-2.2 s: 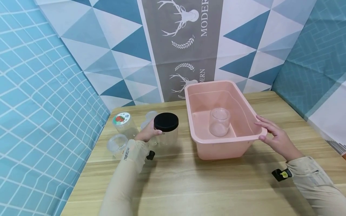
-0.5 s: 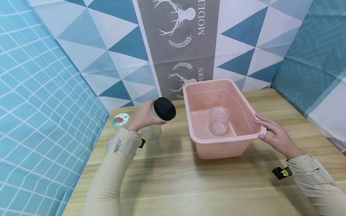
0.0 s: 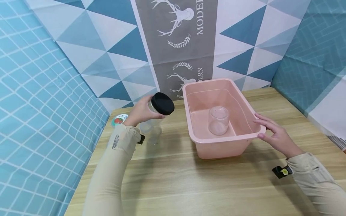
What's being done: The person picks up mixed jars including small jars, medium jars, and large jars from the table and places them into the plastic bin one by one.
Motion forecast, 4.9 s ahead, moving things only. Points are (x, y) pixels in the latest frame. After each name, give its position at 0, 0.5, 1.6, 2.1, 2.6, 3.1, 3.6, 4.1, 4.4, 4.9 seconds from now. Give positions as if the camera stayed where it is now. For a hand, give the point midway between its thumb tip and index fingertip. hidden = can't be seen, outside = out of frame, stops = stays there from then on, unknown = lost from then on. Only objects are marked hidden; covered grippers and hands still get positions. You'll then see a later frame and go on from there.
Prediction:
large clear jar with black lid: (155, 109) (157, 105) (180, 90) (186, 89) (200, 95) (208, 99) (216, 98) (219, 105) (219, 107) (229, 131)
left hand: (157, 106) (159, 101) (182, 91) (190, 91) (203, 96) (216, 99) (224, 102) (224, 110) (226, 111) (230, 112)

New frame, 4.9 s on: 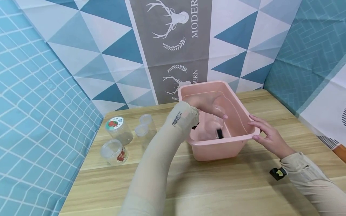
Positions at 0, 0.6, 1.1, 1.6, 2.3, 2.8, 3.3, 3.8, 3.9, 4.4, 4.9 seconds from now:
left hand: (225, 113) (204, 103) (185, 103) (166, 99) (148, 108) (144, 116) (140, 124) (142, 130) (143, 132) (143, 134) (143, 135)

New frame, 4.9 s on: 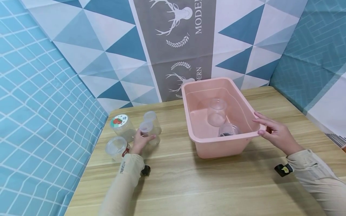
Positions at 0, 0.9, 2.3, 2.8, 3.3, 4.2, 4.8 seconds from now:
slim clear jar with translucent lid: (149, 135) (146, 127) (149, 118) (148, 122) (139, 119) (148, 114) (159, 111)
left hand: (147, 133) (145, 127) (148, 116) (149, 120) (139, 118) (146, 113) (157, 111)

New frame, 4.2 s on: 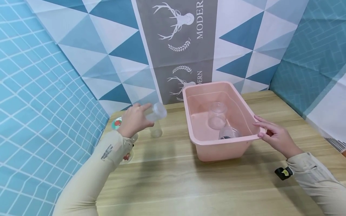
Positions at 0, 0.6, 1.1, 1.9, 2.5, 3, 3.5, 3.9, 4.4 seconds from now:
slim clear jar with translucent lid: (150, 116) (162, 113) (169, 104) (188, 100) (201, 102) (207, 99) (211, 98) (212, 101) (218, 101)
left hand: (149, 115) (159, 113) (167, 105) (189, 99) (200, 101) (207, 100) (209, 100) (210, 103) (218, 102)

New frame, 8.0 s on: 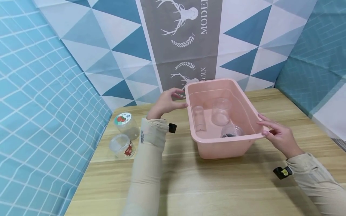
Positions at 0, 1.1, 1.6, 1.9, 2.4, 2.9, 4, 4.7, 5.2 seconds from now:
slim clear jar with translucent lid: (156, 122) (156, 122) (156, 122) (156, 122) (157, 121) (157, 121) (155, 117) (152, 106) (149, 99)
left hand: (182, 99) (145, 111) (152, 116) (153, 116) (153, 116) (153, 117) (153, 113) (153, 103) (151, 97)

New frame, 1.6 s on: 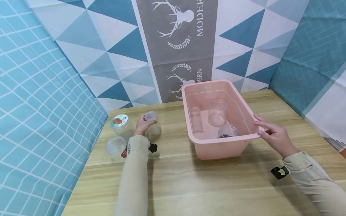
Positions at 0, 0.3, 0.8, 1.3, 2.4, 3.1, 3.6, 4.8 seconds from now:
slim clear jar with translucent lid: (153, 124) (153, 123) (154, 123) (154, 123) (152, 119) (149, 108) (146, 101) (155, 96)
left hand: (149, 118) (150, 118) (150, 118) (149, 118) (150, 115) (150, 104) (148, 99) (159, 96)

